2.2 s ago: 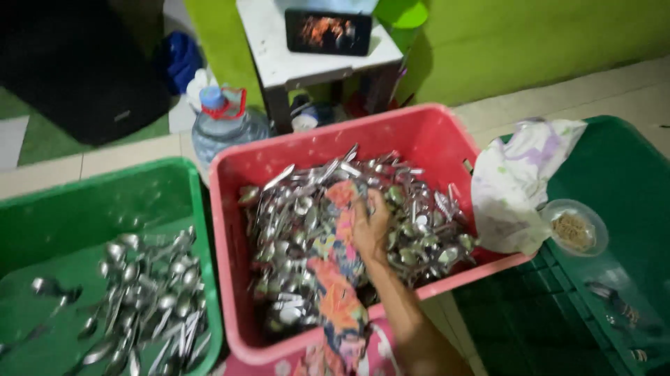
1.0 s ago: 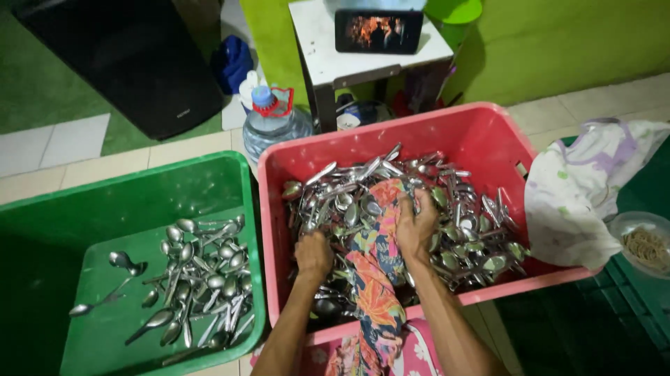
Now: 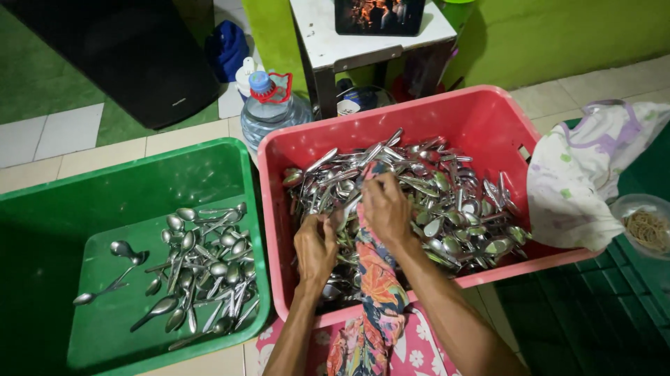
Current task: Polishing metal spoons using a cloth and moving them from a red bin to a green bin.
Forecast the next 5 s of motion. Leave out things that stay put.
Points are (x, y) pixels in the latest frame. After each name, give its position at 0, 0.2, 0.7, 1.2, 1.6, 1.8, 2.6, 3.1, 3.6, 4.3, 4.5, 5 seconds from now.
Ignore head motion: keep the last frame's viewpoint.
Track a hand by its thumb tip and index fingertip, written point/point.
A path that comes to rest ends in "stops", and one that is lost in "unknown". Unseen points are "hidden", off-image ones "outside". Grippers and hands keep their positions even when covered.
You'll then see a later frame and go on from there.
floral cloth: (379, 274) (379, 271) (375, 264) (368, 273) (366, 280) (365, 274) (369, 277) (372, 276) (368, 281) (375, 278) (374, 276) (364, 289)
metal spoon: (345, 209) (345, 208) (361, 176) (337, 184) (293, 202) (324, 193) (350, 205) (349, 198) (351, 203) (352, 209) (355, 212) (346, 197)
left hand: (327, 222)/(328, 221) (318, 223)/(320, 222) (363, 232)/(350, 223) (346, 211)/(345, 208) (309, 207)/(321, 199) (322, 215)/(336, 217) (346, 223)/(354, 238) (335, 217)/(349, 230) (332, 215)/(340, 226) (352, 227)/(355, 235) (346, 223)/(347, 220) (349, 214)/(354, 202)
right hand: (367, 190)/(366, 188) (383, 182)/(383, 179) (385, 185)/(385, 181) (362, 193)/(360, 193) (362, 202)/(356, 208) (360, 209)/(349, 204) (366, 182)/(370, 182) (366, 187)/(369, 182) (342, 207)/(336, 196) (367, 194)/(361, 191) (368, 189)/(366, 193) (355, 194)/(347, 201)

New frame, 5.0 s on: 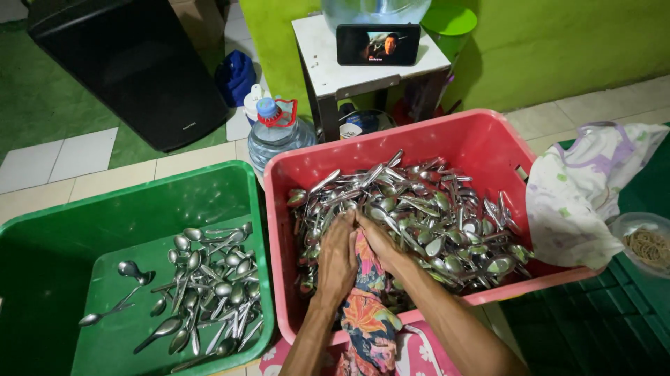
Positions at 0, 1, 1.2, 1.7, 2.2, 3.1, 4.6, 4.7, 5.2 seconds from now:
floral cloth: (368, 303) (368, 305) (367, 307) (362, 304) (362, 310) (360, 286) (353, 270) (343, 280) (379, 260)
metal spoon: (351, 212) (333, 236) (319, 241) hidden hidden (338, 222) (284, 207) (274, 200) (261, 206)
left hand: (353, 228)/(359, 216) (318, 225)/(329, 223) (292, 226)/(297, 216) (303, 217)/(322, 218) (307, 215)/(323, 217) (324, 221)/(329, 221) (297, 228)/(322, 235) (295, 225)/(313, 229) (271, 221)/(291, 229)
right hand: (360, 209)/(352, 216) (338, 251)/(335, 250) (338, 254)/(343, 248) (327, 251)/(318, 230) (333, 264)/(316, 244) (354, 220)/(362, 219) (385, 204)/(383, 197) (384, 200)/(375, 197) (387, 222)/(371, 216)

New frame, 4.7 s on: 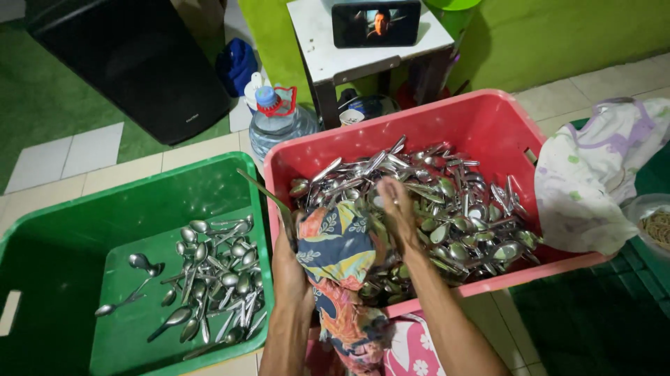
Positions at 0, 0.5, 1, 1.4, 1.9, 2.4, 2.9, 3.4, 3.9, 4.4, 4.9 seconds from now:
floral cloth: (340, 272) (376, 251) (398, 243) (412, 239) (399, 236) (397, 235) (395, 243) (384, 274) (388, 274) (386, 260) (380, 273)
metal spoon: (266, 193) (254, 199) (190, 260) hidden hidden hidden hidden hidden hidden hidden hidden
metal spoon: hidden hidden hidden hidden hidden hidden hidden hidden hidden (337, 187) (358, 182)
left hand: (289, 218)/(308, 222) (265, 214)/(286, 221) (193, 274)/(199, 273) (266, 231)/(263, 220) (346, 219)/(339, 207) (362, 215)/(346, 203) (344, 207)/(333, 200) (337, 211)/(339, 198) (336, 212)/(342, 201) (322, 202)/(330, 196) (334, 200)/(343, 199)
right hand: (382, 189)/(374, 187) (385, 212)/(368, 206) (384, 190)/(373, 191) (384, 175)/(374, 182) (393, 165)/(382, 177) (411, 160)/(402, 164) (390, 169)/(394, 173) (351, 203)/(359, 192) (362, 202)/(366, 184) (377, 183)/(390, 171) (355, 200)/(360, 184)

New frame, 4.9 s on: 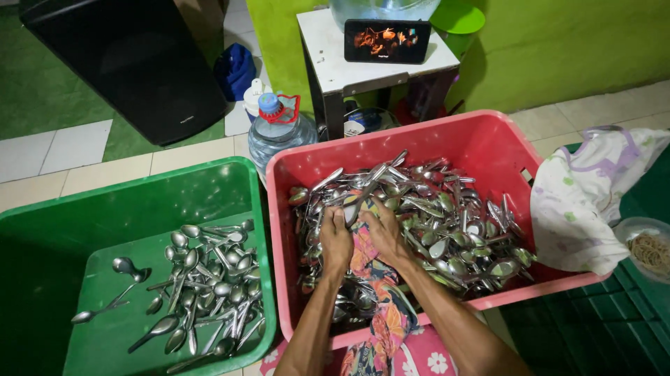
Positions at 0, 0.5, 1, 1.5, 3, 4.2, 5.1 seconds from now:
floral cloth: (381, 287) (384, 294) (392, 297) (386, 270) (380, 284) (373, 287) (381, 298)
metal spoon: (362, 196) (350, 201) (374, 195) (365, 189) hidden (352, 209) (351, 203)
left hand: (338, 213)/(346, 212) (342, 207)/(346, 196) (381, 217)/(368, 198) (329, 202)/(333, 209) (377, 233)/(365, 219) (342, 207)/(358, 207) (340, 220)/(342, 216)
right hand: (360, 214)/(364, 198) (354, 216)/(363, 197) (375, 210)/(389, 194) (385, 198)/(395, 197) (372, 205)/(376, 219) (350, 214)/(351, 227) (348, 219)/(351, 207)

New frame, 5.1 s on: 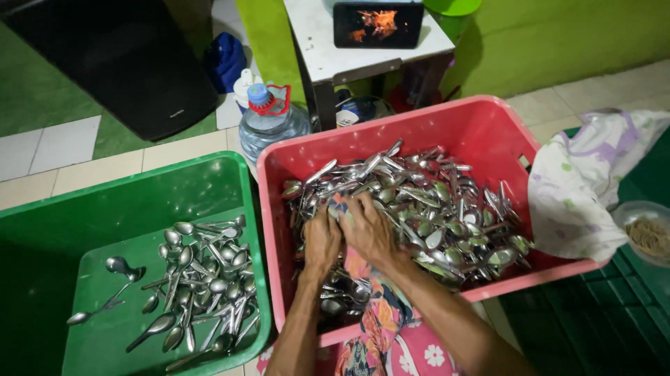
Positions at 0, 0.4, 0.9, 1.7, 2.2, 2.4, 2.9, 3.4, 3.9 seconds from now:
floral cloth: (377, 292) (378, 271) (382, 266) (385, 277) (380, 269) (379, 266) (382, 271) (382, 265) (382, 265)
metal spoon: (345, 197) (345, 194) (350, 205) (344, 196) (299, 201) (198, 210) hidden hidden hidden
left hand: (334, 215)/(336, 210) (327, 209)/(336, 218) (329, 217)/(335, 230) (330, 219)/(342, 202) (292, 207)/(312, 207) (200, 227)/(219, 214) (339, 224)/(330, 230) (349, 248)/(342, 252) (335, 222)/(333, 226)
right hand: (341, 213)/(345, 201) (386, 194)/(387, 191) (394, 178)/(388, 187) (374, 202)/(376, 190) (396, 186)/(389, 188) (405, 183)/(403, 193) (412, 184)/(409, 192) (408, 186)/(407, 188) (398, 183)/(408, 182)

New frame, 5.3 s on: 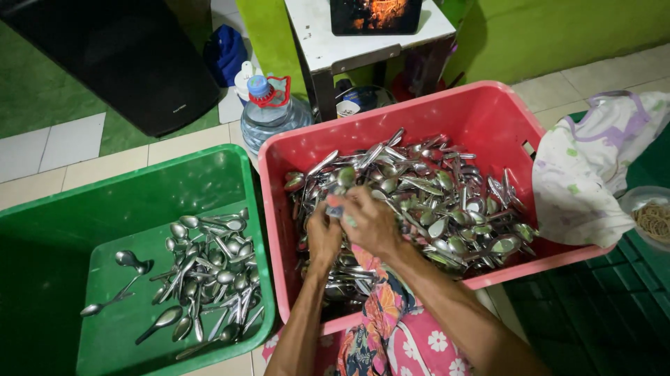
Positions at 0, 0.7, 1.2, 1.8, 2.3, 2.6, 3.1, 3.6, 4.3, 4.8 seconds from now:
floral cloth: (382, 287) (385, 267) (387, 283) (378, 277) (385, 278) (389, 263) (387, 263) (387, 269) (384, 275) (384, 262)
metal spoon: (343, 183) (356, 199) (354, 211) (369, 181) (344, 192) (356, 206) (340, 209) (343, 203) (352, 187) (406, 160)
left hand: (332, 211)/(338, 211) (341, 217)/(346, 215) (343, 213)/(354, 215) (334, 199)/(348, 201) (335, 204)/(349, 209) (336, 208)/(349, 203) (336, 207)/(339, 194) (337, 214)/(338, 181) (349, 214)/(332, 192) (361, 215)/(353, 222)
right hand: (346, 206)/(344, 193) (396, 176)/(395, 170) (362, 203)/(356, 181) (349, 208)/(352, 206) (363, 186)/(356, 172) (397, 171)/(401, 160) (387, 177)/(389, 165) (376, 187)/(376, 172) (359, 198)/(362, 194) (384, 172)/(388, 178)

